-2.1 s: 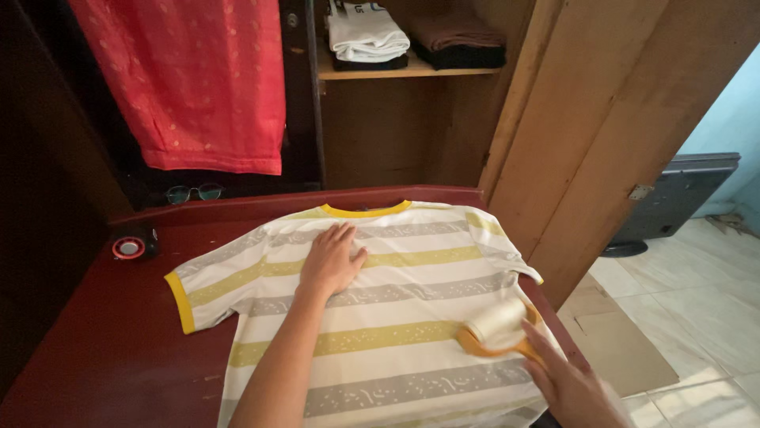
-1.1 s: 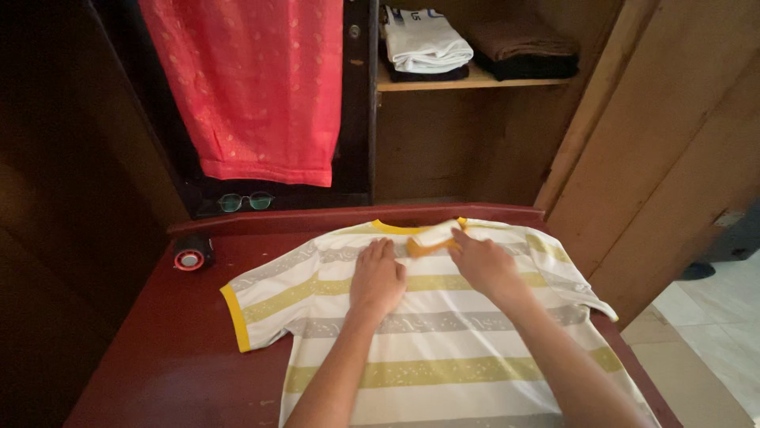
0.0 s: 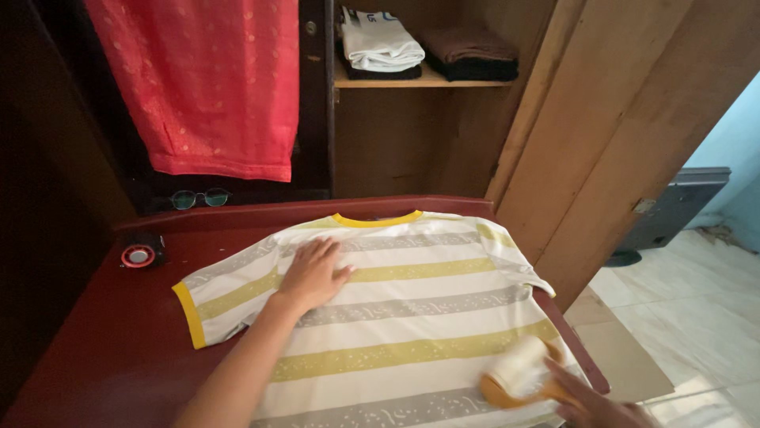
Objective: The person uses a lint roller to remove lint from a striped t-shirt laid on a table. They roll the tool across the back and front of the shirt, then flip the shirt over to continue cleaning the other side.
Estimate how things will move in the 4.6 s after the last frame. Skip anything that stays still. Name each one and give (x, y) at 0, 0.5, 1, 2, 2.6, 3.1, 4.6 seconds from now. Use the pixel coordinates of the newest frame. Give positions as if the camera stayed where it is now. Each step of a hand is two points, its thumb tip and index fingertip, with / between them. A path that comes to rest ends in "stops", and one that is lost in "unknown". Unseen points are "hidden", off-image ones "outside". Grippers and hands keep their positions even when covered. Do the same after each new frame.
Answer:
orange-handled lint roller: (524, 374) (470, 327) (373, 251) (411, 294) (483, 369) (370, 278) (408, 338)
left hand: (349, 269)/(334, 242) (332, 267)/(325, 242) (321, 264)/(311, 241) (320, 262)/(312, 241) (319, 263)/(311, 242) (307, 258)/(296, 242) (299, 261)/(292, 236)
right hand: (554, 395)/(547, 351) (499, 344)/(489, 308) (390, 257)/(390, 235) (433, 318)/(434, 285) (514, 383)/(501, 343) (394, 284)/(389, 262) (436, 372)/(435, 325)

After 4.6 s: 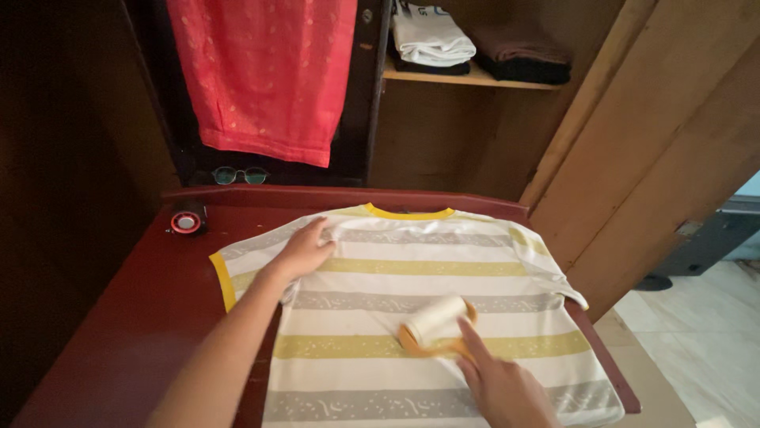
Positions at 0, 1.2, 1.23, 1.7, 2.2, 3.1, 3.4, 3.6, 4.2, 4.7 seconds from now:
orange-handled lint roller: (438, 329) (341, 229) (338, 225) (348, 236) (360, 252) (360, 253) (419, 281) (457, 294) (415, 287) (313, 286)
left hand: (333, 242)/(328, 217) (299, 243)/(293, 221) (298, 243)/(292, 221) (297, 244)/(292, 222) (296, 242)/(293, 221) (300, 241)/(293, 223) (307, 244)/(295, 216) (309, 245)/(313, 223) (307, 246)/(315, 228) (306, 248)/(317, 229)
right hand: (464, 366)/(466, 320) (356, 238)/(362, 218) (354, 235)/(359, 215) (363, 248)/(368, 228) (382, 259)/(376, 237) (386, 266)/(377, 239) (446, 280)/(432, 261) (487, 299)/(481, 266) (430, 277)/(423, 262) (331, 281)/(326, 264)

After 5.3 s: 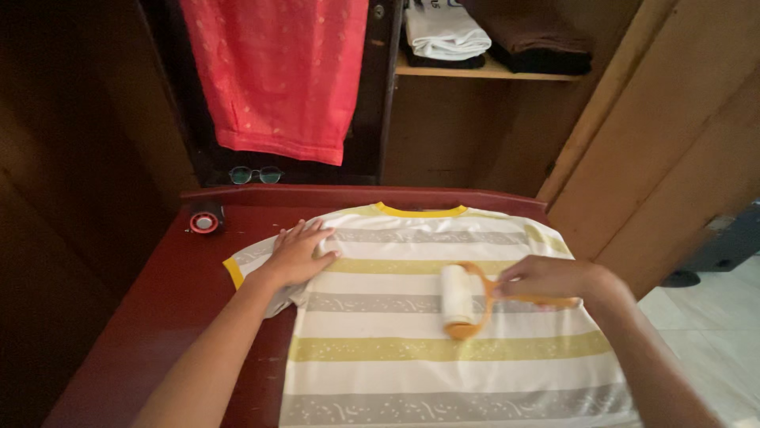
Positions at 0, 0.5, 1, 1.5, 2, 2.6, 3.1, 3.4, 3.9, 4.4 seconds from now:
orange-handled lint roller: (470, 298) (491, 300) (362, 338) (361, 345) (503, 335) (446, 341) (344, 371) (454, 369) (516, 344) (427, 282)
left hand: (339, 254)/(333, 228) (378, 262)/(367, 224) (375, 265)/(368, 225) (379, 262)/(368, 223) (380, 260)/(368, 223) (381, 261)/(368, 223) (381, 261)/(368, 221) (382, 260)/(367, 222) (367, 242)/(355, 217) (353, 237)/(348, 220)
right hand: (496, 291)/(499, 287) (515, 289)/(519, 289) (390, 326)/(398, 318) (388, 340)/(395, 327) (533, 328)/(539, 321) (476, 330)/(472, 319) (378, 368)/(383, 351) (494, 365)/(493, 356) (548, 351)/(553, 340) (448, 290)/(464, 284)

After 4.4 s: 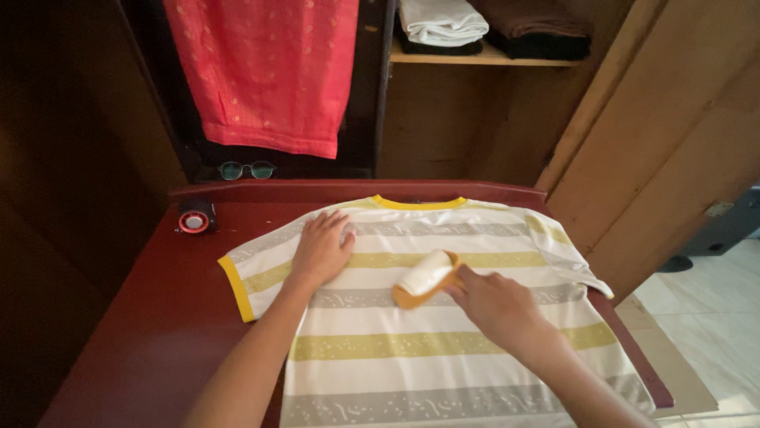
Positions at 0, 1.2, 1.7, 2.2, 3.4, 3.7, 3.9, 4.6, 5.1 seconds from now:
orange-handled lint roller: (429, 279) (417, 259) (516, 334) (472, 273) (516, 314) (558, 366) (548, 352) (490, 225) (491, 227)
left hand: (351, 234)/(346, 216) (358, 238)/(346, 218) (358, 236)/(351, 216) (397, 250)/(388, 222) (407, 253)/(397, 225) (407, 249)/(394, 223) (443, 254)/(428, 225) (447, 253)/(437, 226) (449, 254)/(441, 226)
right hand: (450, 287)/(466, 280) (433, 271)/(449, 268) (543, 356)/(558, 350) (489, 281)/(504, 257) (539, 343)/(553, 337) (587, 400)/(600, 373) (584, 388)/(594, 373) (501, 232)/(518, 221) (500, 236)/(519, 227)

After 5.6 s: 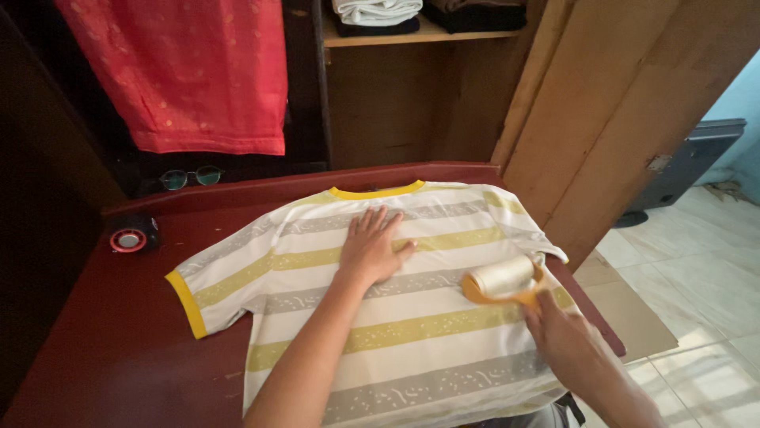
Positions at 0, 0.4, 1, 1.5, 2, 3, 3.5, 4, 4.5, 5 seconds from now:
orange-handled lint roller: (505, 283) (555, 337) (491, 243) (462, 204) (467, 201) (541, 309) (500, 223) (485, 193) (533, 253) (502, 214)
left hand: (416, 244)/(398, 212) (427, 239)/(399, 210) (436, 242)/(423, 214) (434, 240)/(422, 214) (434, 240)/(428, 214) (459, 252)/(424, 216) (457, 243)/(435, 207) stops
right hand: (526, 313)/(538, 304) (584, 373)/(599, 349) (508, 260)/(526, 261) (474, 211)/(490, 208) (475, 211)/(495, 214) (570, 341)/(579, 322) (514, 236)/(531, 247) (497, 203)/(514, 206) (548, 272)/(561, 269) (518, 224)/(529, 219)

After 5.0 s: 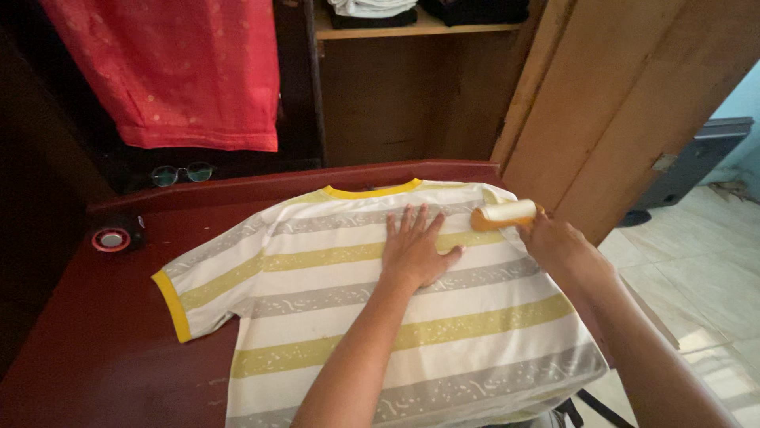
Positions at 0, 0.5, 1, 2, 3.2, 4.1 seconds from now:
orange-handled lint roller: (506, 216) (486, 188) (530, 257) (475, 223) (504, 262) (522, 288)
left hand: (462, 251)/(441, 212) (462, 251)/(439, 212) (463, 251)/(440, 212) (442, 231)/(416, 208) (434, 233)/(414, 206) (390, 242)/(378, 209)
right hand: (523, 227)/(534, 222) (494, 196)/(512, 207) (552, 275)/(564, 268) (497, 228)/(510, 225) (523, 285)/(536, 268) (550, 303)/(562, 293)

